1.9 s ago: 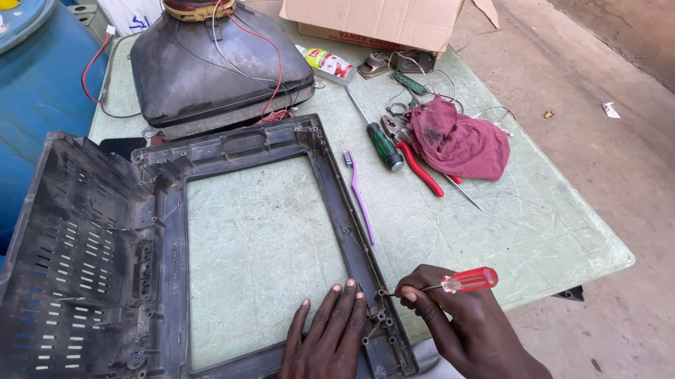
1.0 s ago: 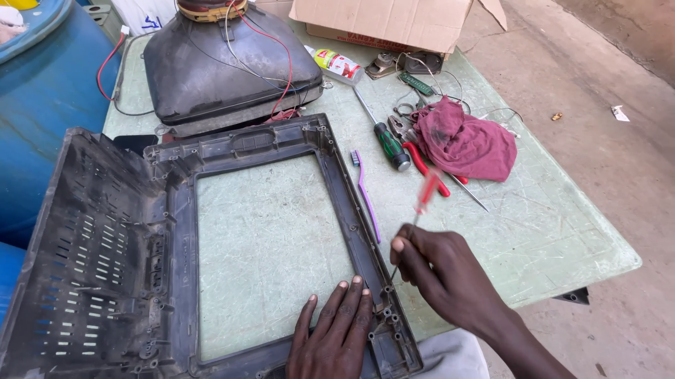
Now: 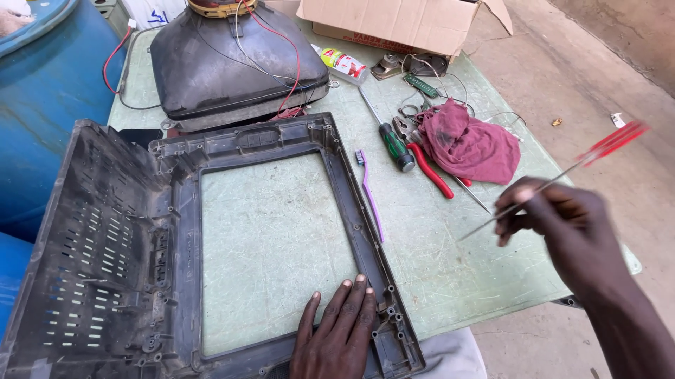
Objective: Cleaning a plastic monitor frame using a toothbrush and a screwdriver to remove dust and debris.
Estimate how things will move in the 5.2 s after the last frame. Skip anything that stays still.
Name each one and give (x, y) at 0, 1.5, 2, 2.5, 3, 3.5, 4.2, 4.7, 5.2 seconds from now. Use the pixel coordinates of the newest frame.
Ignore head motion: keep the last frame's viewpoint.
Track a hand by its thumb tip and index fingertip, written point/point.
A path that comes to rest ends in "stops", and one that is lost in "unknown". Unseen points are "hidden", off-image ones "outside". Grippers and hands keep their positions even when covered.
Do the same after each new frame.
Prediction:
red-handled screwdriver: (589, 158) (455, 151) (419, 194) (400, 197) (401, 163) (400, 183) (409, 149) (372, 159) (364, 144)
left hand: (362, 319)/(373, 291) outside/(373, 292) (390, 334)/(372, 293) (388, 333)/(371, 293) (378, 328)/(372, 293) (364, 319)/(371, 295) (367, 307)/(369, 295) stops
right hand: (510, 201)/(493, 210) (429, 198)/(430, 223) (389, 209)/(389, 225) (373, 215)/(391, 235) (374, 194)/(382, 220) (374, 201)/(377, 217) (373, 167)/(367, 180) (351, 167)/(365, 183) (346, 163)/(373, 181)

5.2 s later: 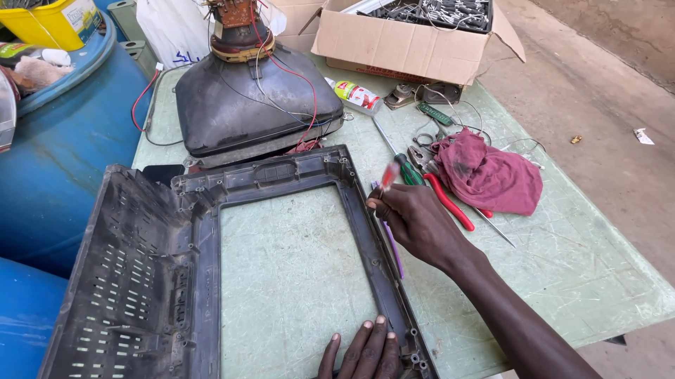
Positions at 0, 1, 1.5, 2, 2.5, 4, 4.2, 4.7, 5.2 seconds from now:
red-handled screwdriver: (385, 183) (400, 180) (415, 150) (385, 163) (380, 136) (374, 144) (374, 130) (386, 133) (385, 136)
right hand: (368, 203)/(395, 219) (383, 205)/(405, 231) (385, 177)/(385, 200) (362, 173)/(381, 193) (363, 163)/(371, 188) (359, 162)/(382, 181) (361, 160)/(374, 184) (367, 160)/(371, 182) (365, 159)/(378, 184)

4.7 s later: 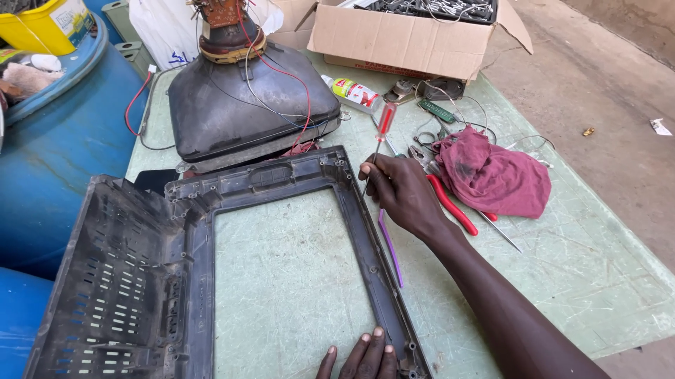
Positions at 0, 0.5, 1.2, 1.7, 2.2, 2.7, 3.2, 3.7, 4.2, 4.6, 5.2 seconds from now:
red-handled screwdriver: (382, 135) (380, 138) (390, 135) (373, 175) (394, 164) (458, 214) (441, 240) (429, 293) (412, 277) (382, 211) (417, 226)
left hand: (399, 365)/(392, 349) (401, 368)/(392, 347) (400, 371)/(392, 349) (400, 372)/(392, 351) (393, 366)/(394, 349) (395, 372)/(392, 349) (391, 373)/(393, 355) stops
right hand: (362, 165)/(367, 187) (359, 164)/(374, 189) (372, 169)/(379, 196) (358, 198)/(383, 215) (371, 198)/(384, 220) (415, 240)/(409, 261) (404, 253)/(413, 268) (399, 279)/(388, 279) (390, 269)/(387, 279) (375, 241)/(399, 267) (393, 258)/(409, 288)

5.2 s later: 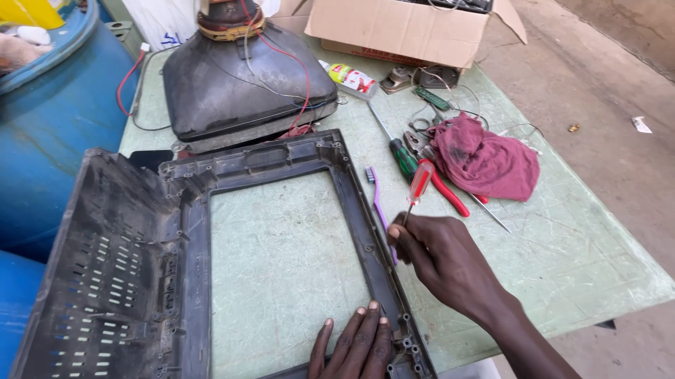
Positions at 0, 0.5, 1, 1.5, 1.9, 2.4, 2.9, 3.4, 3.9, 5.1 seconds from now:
red-handled screwdriver: (413, 198) (415, 190) (409, 179) (407, 199) (455, 291) (485, 300) (460, 286) (450, 274) (435, 241) (410, 211)
left hand: (384, 343)/(390, 323) (383, 346)/(387, 324) (379, 346)/(389, 324) (379, 350)/(389, 324) (389, 357)/(389, 326) (384, 358)/(388, 325) outside/(386, 322) (386, 361)/(383, 319) (387, 349)/(392, 337) (402, 367)/(382, 317)
right hand: (390, 228)/(404, 259) (388, 224)/(401, 255) (388, 215)/(407, 247) (386, 235)/(403, 264) (415, 283)/(404, 281) (432, 279)/(417, 282) (420, 300)/(421, 315) (417, 297)/(419, 316) (406, 280)/(404, 296) (390, 256)/(385, 276)

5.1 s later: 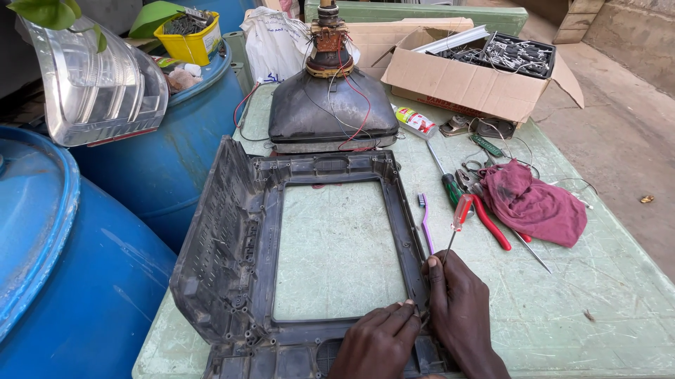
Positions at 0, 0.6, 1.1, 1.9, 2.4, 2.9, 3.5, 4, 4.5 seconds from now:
red-handled screwdriver: (457, 225) (434, 195) (420, 174) (446, 181) (494, 227) (482, 255) (460, 267) (460, 297) (467, 276)
black plastic monitor frame: (268, 247) (267, 225) (269, 210) (272, 205) stops
left hand: (433, 356)/(420, 314) (430, 341)/(412, 285) (424, 309)/(405, 265) (426, 295)/(385, 248) (424, 299)/(387, 254) (421, 293)/(387, 251) (407, 223)/(402, 200) (414, 229)/(419, 202) (414, 232)/(419, 201)
right hand: (434, 259)/(428, 278) (419, 231)/(420, 250) (411, 211)/(417, 230) (412, 213)/(413, 230) (443, 244)/(438, 257) (433, 252)/(427, 258) (420, 259)/(411, 258) (412, 275)/(404, 276) (418, 265)/(410, 269)

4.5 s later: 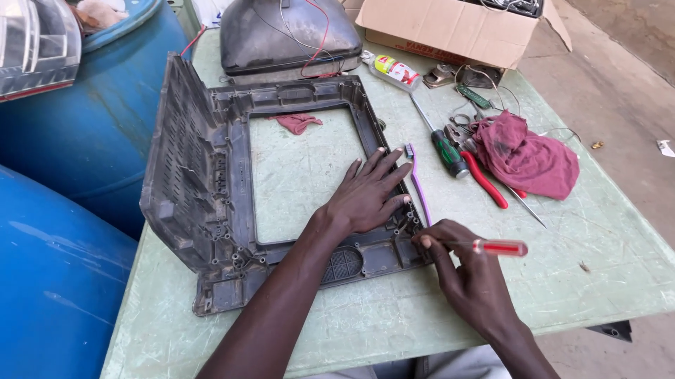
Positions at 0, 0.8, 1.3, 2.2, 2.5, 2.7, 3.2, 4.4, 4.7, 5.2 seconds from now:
red-handled screwdriver: (481, 246) (441, 235) (447, 228) (452, 240) (445, 248) (451, 239) (476, 229) (410, 272) (375, 290) (375, 287)
left hand: (408, 197)/(411, 163) (412, 194)/(413, 161) (415, 194)/(414, 162) (379, 240)/(369, 186) (349, 284)/(328, 248) (350, 283)/(330, 248) (345, 283)/(325, 243) (340, 288)/(321, 238) (319, 290)/(295, 242) (219, 296)/(193, 261)
right hand: (425, 238)/(414, 242) (396, 248)/(395, 246) (395, 245)/(394, 243) (399, 245)/(393, 251) (385, 252)/(376, 262) (389, 249)/(381, 264) (402, 249)/(391, 267) (343, 277)/(332, 284) (343, 286)/(337, 289) (338, 288)/(331, 287)

